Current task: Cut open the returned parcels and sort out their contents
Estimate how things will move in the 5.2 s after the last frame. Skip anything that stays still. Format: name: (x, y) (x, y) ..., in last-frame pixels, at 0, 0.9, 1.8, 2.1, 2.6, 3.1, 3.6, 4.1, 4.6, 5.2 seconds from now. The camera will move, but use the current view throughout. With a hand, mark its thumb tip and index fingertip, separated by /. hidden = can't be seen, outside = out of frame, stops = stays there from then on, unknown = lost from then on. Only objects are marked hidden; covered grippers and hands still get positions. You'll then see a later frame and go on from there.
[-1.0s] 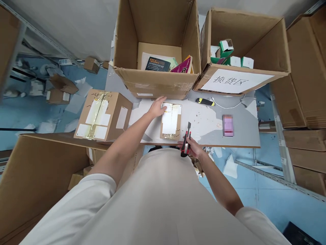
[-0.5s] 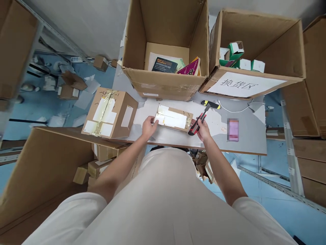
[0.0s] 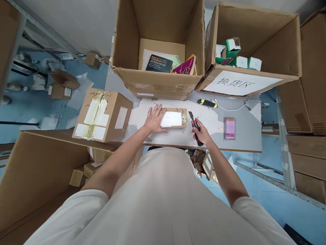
red and black utility knife: (196, 130) (198, 132) (206, 132) (198, 129) (196, 138) stops
left hand: (167, 130)/(165, 109) (168, 130)/(167, 109) (169, 131)/(167, 111) (166, 139)/(165, 126) (161, 141)/(164, 128) (163, 143)/(164, 128) (160, 132)/(156, 116) (153, 118)/(152, 108) (161, 132)/(155, 107) (164, 127)/(161, 108)
right hand: (193, 127)/(196, 118) (194, 132)/(193, 122) (204, 137)/(208, 127) (197, 135)/(199, 126) (174, 121)/(173, 110) (180, 99)/(181, 98) (178, 128)/(177, 118) (183, 129)/(182, 129) (178, 133)/(178, 130) (182, 124)/(186, 121)

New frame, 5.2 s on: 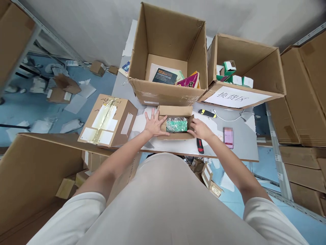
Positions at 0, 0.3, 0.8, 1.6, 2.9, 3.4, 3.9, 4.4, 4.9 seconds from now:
green and white product box: (177, 125) (177, 125) (177, 125) (177, 125) (175, 121) (213, 138) (180, 149) (182, 147) (186, 145)
left hand: (169, 134)/(166, 116) (167, 131)/(168, 118) (167, 131)/(168, 119) (168, 138)/(161, 113) (168, 136)/(161, 114) (166, 131)/(161, 108) (178, 157)/(182, 136) (176, 154)/(176, 138) (168, 149)/(167, 134)
right hand: (186, 131)/(190, 128) (191, 131)/(192, 128) (192, 132)/(192, 128) (188, 128)/(186, 126) (180, 129)/(180, 119) (221, 152)/(226, 134) (178, 154)/(176, 143) (184, 155)/(190, 141) (199, 153)/(205, 139)

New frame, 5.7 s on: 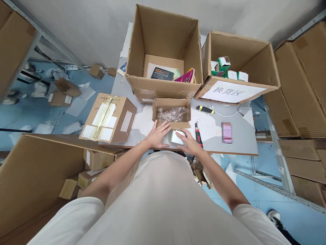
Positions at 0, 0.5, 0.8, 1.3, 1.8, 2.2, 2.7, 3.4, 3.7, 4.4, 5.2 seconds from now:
green and white product box: (177, 137) (176, 137) (178, 139) (178, 141) (178, 142) (178, 142) (177, 141) (178, 139) (184, 139) (187, 140) (187, 140)
pink bottle: hidden hidden hidden hidden hidden (178, 137) (176, 137) (180, 133) (192, 119) (189, 105) (193, 104)
left hand: (169, 144)/(173, 127) (174, 145)/(177, 130) (173, 142)/(177, 128) (173, 143)/(180, 133) (173, 144)/(180, 134) (176, 146)/(176, 132) (174, 144)/(177, 132) (175, 142)/(177, 128) (181, 143)/(178, 119) (175, 123)/(174, 116) (173, 121)/(179, 116)
right hand: (177, 146)/(176, 134) (176, 143)/(180, 132) (178, 149)/(179, 149) (180, 142)/(178, 133) (181, 143)/(179, 133) (184, 139)/(181, 136) (180, 139)/(175, 138) (185, 141)/(182, 137) (204, 122)/(210, 113) (206, 87)/(203, 81) (215, 85)/(211, 81)

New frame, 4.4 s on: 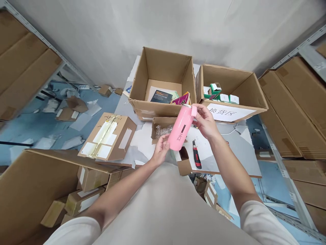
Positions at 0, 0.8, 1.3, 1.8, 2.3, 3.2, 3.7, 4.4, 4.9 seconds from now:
pink bottle: (181, 127) (185, 127) (189, 127) (195, 128) (192, 131) (195, 146) (184, 153) hidden hidden
left hand: (169, 143)/(170, 136) (167, 142)/(174, 136) (170, 143)/(176, 139) (180, 148)/(179, 139) (170, 143)/(185, 146) (180, 164)/(186, 163) (176, 159)/(177, 159) (175, 160)/(175, 147) (178, 162)/(180, 156)
right hand: (195, 112)/(193, 107) (202, 112)/(199, 108) (209, 115)/(202, 107) (219, 116)/(207, 109) (217, 123)/(206, 113) (210, 146)/(218, 141) (184, 158)/(187, 149) (190, 162)/(186, 153) (183, 156)/(184, 146)

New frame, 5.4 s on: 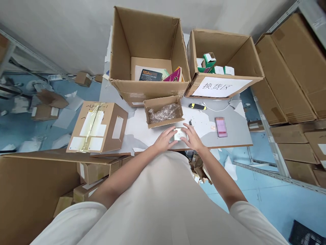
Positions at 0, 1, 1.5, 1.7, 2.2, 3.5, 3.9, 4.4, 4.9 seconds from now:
small cardboard parcel: (164, 112) (163, 108) (164, 109) (164, 109) (164, 115) (240, 159) (237, 193) (241, 186) hidden
green and white product box: (179, 135) (248, 51) (206, 61) stops
clear plastic wrap: (164, 113) (164, 113) (164, 113) (164, 113) (164, 113) (164, 113) (164, 113) (164, 113) (226, 143)
left hand: (177, 142)/(178, 132) (162, 123)/(164, 123) (164, 124)/(166, 120) (158, 129)/(154, 118) (154, 131)/(148, 121) unknown
right hand: (180, 139)/(179, 130) (255, 49)/(271, 41) (227, 58)/(250, 37) (205, 98)/(209, 89) (180, 123)/(181, 119) (233, 177)/(265, 186) (251, 207)/(251, 204) (232, 183)/(236, 181) (237, 149)/(235, 147)

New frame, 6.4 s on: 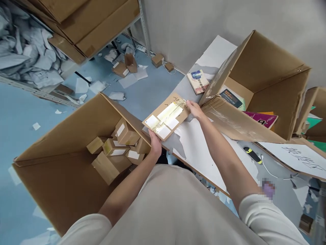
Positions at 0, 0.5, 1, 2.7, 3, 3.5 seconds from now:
larger cardboard parcel with yellowish tape: (167, 118) (188, 135) (213, 151) (207, 150) (212, 150) (213, 152)
right hand: (186, 99)/(184, 102) (223, 145)/(217, 139) (242, 180)/(237, 172) (221, 178)/(224, 169) (228, 178)/(225, 172) (242, 165)/(233, 169)

